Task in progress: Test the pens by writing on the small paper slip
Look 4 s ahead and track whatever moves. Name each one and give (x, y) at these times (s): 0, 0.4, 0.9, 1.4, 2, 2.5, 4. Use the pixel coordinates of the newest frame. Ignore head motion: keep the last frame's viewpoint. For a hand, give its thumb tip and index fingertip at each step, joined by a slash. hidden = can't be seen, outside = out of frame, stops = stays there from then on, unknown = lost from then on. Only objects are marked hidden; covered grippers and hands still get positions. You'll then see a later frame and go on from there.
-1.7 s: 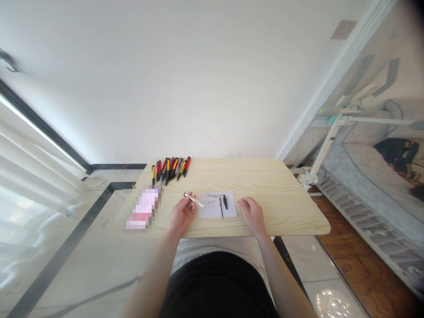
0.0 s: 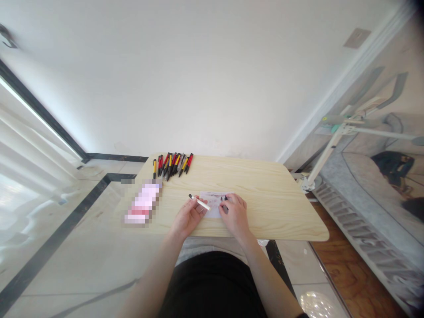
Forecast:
right hand: (221, 207)/(220, 207) (225, 205)/(222, 202) (221, 206)/(216, 204) (212, 211)/(211, 205) (230, 213)/(224, 213) (222, 215)/(223, 217) (216, 220)/(217, 224)

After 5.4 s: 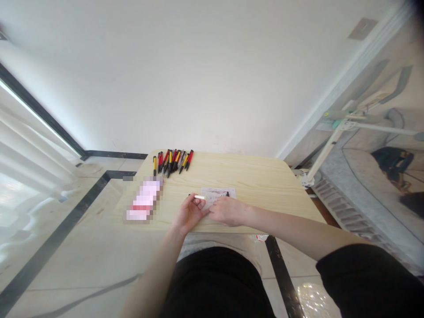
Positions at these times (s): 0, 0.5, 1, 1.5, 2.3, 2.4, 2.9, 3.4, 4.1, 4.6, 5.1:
white pen barrel with black end: (197, 196) (199, 197) (200, 197) (202, 197) (204, 204) (203, 202) (197, 197) stops
thin black ink refill: hidden (227, 202) (238, 203) (244, 208) (239, 213) stops
left hand: (197, 195)/(195, 200) (197, 195)/(197, 199) (198, 195)/(199, 199) (199, 197)/(200, 196) (202, 200)/(202, 193) (200, 198)/(200, 191) (195, 195)/(196, 193) stops
right hand: (218, 218)/(217, 219) (227, 198)/(230, 197) (242, 195)/(241, 194) (247, 197)/(246, 197) (240, 202)/(239, 202) stops

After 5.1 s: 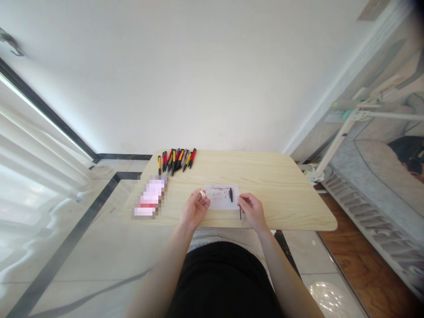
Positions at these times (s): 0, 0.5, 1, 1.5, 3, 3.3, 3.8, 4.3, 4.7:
white pen barrel with black end: (202, 193) (202, 192) (203, 193) (201, 194) (208, 200) (208, 197) (214, 197) stops
thin black ink refill: (240, 209) (240, 209) (240, 210) (240, 211) (241, 203) (240, 203) (244, 191) (241, 189) (238, 190)
left hand: (200, 191)/(199, 191) (200, 191)/(199, 191) (200, 191)/(200, 191) (199, 190)/(198, 190) (205, 195)/(206, 195) (205, 195)/(206, 197) (210, 198)/(208, 199) stops
right hand: (240, 199)/(239, 199) (239, 199)/(239, 199) (239, 199)/(239, 199) (239, 199)/(239, 199) (247, 195)/(245, 197) (248, 194)/(246, 196) (257, 190)/(255, 190) (253, 186)/(251, 187) (253, 185)/(252, 186)

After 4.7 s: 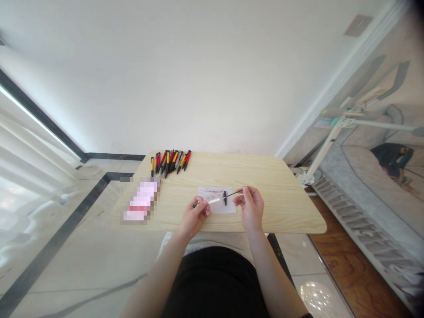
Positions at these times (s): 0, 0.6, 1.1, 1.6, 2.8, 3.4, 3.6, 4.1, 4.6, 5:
white pen barrel with black end: (209, 202) (213, 204) (211, 214) (207, 217) (204, 218) (204, 219) (202, 219) (204, 219) (203, 211) (202, 215)
thin black ink refill: (233, 193) (230, 196) (223, 195) (215, 198) (203, 197) (202, 198) (202, 198) (206, 198) (206, 202) (205, 207)
left hand: (206, 203)/(203, 206) (210, 205)/(207, 208) (215, 210)/(220, 208) (212, 204)/(216, 208) (203, 198)/(210, 200) (201, 197)/(209, 199) (202, 198)/(208, 198) (204, 199)/(207, 202) (212, 208)/(209, 208) (213, 211)/(211, 211)
right hand: (248, 189)/(247, 190) (239, 193)/(238, 194) (224, 195)/(223, 198) (215, 202)/(213, 204) (227, 206)/(223, 198) stops

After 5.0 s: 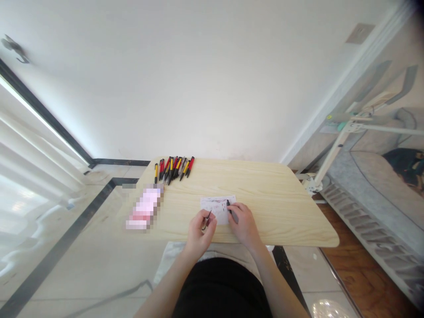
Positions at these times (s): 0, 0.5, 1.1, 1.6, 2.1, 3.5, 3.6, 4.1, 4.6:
white pen barrel with black end: (205, 224) (201, 223) (201, 224) (204, 222) (204, 222) (207, 216) stops
thin black ink refill: (208, 216) (206, 214) (206, 214) (208, 213) (207, 217) (205, 205) (206, 206) (210, 208) (208, 212)

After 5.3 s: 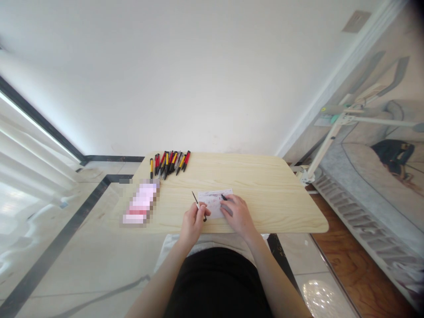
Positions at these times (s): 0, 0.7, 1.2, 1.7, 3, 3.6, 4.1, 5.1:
thin black ink refill: (195, 197) (204, 199) stops
left hand: (204, 207)/(207, 209) (206, 210)/(211, 213) (206, 210)/(212, 215) (207, 210)/(212, 215) (208, 210)/(209, 222) (207, 209)/(209, 218) stops
right hand: (223, 209)/(220, 203) (223, 209)/(221, 205) (222, 211)/(220, 208) (222, 212)/(219, 212) (226, 206)/(225, 208) (233, 203)/(226, 200) (235, 202)/(229, 198) (240, 202)/(232, 199)

